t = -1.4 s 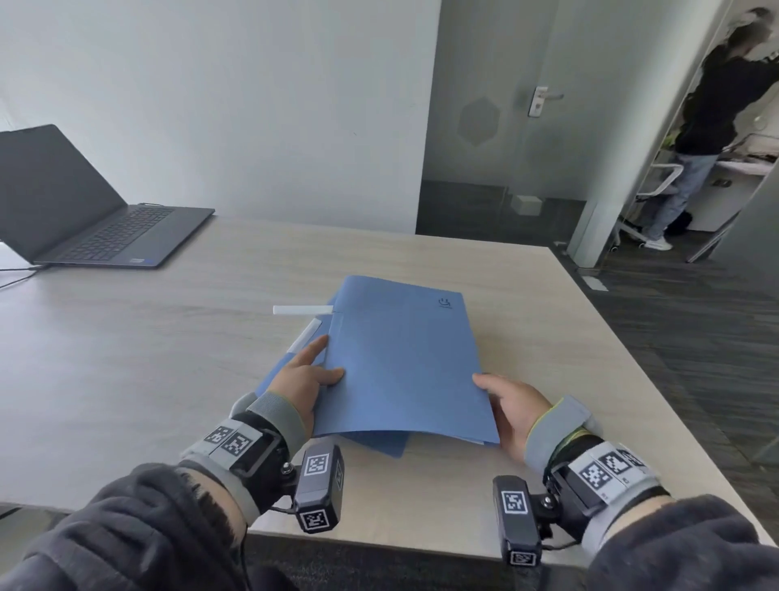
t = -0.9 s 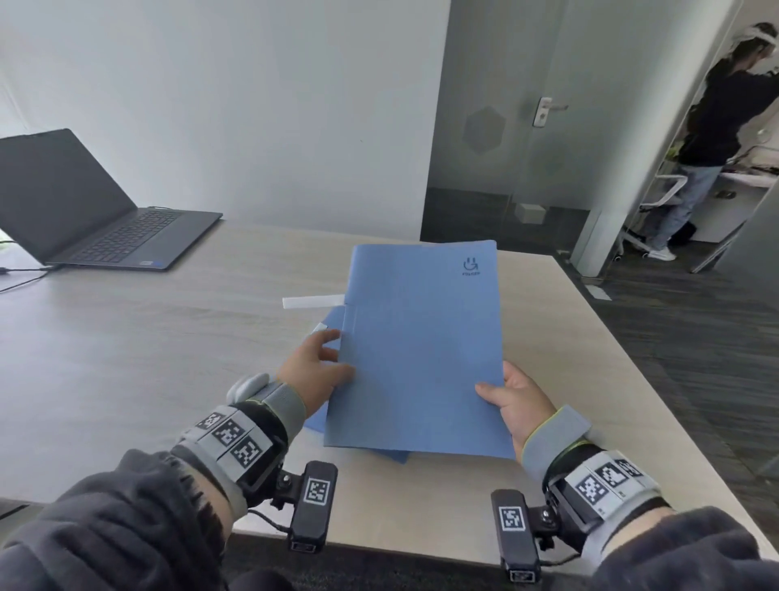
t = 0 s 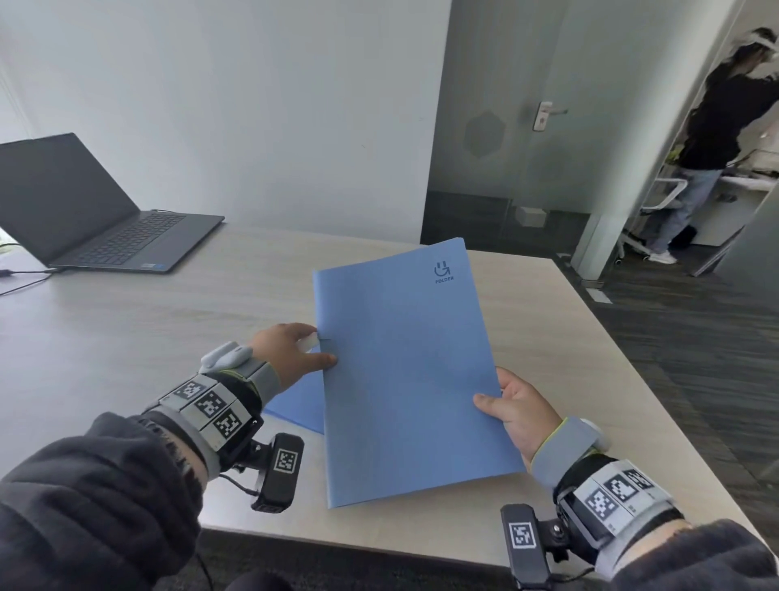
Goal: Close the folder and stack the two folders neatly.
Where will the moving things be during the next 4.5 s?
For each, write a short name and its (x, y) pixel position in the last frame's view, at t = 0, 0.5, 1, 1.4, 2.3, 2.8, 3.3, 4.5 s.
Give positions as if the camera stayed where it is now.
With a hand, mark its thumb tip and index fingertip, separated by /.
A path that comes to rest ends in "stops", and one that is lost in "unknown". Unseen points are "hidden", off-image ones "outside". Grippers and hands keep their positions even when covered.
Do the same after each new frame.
blue folder with white clasp: (408, 372) (401, 371) (390, 378) (392, 378) (409, 332) (423, 316) (415, 333) (407, 383)
blue folder with white clasp: (347, 388) (347, 388) (358, 377) (365, 370) (384, 320) (411, 301) hidden (405, 393)
left hand: (333, 355)/(314, 330) (326, 364)/(337, 344) (338, 384)/(320, 350) (321, 387)/(300, 353) (342, 357)/(334, 337) (341, 356)/(348, 332) (348, 372)/(348, 363) (346, 397)/(331, 405)
right hand: (474, 400)/(459, 376) (464, 402)/(452, 376) (441, 410)/(430, 387) (434, 404)/(429, 388) (453, 375)/(457, 355) (466, 364)/(467, 344) (467, 376)/(473, 361) (470, 400)/(472, 410)

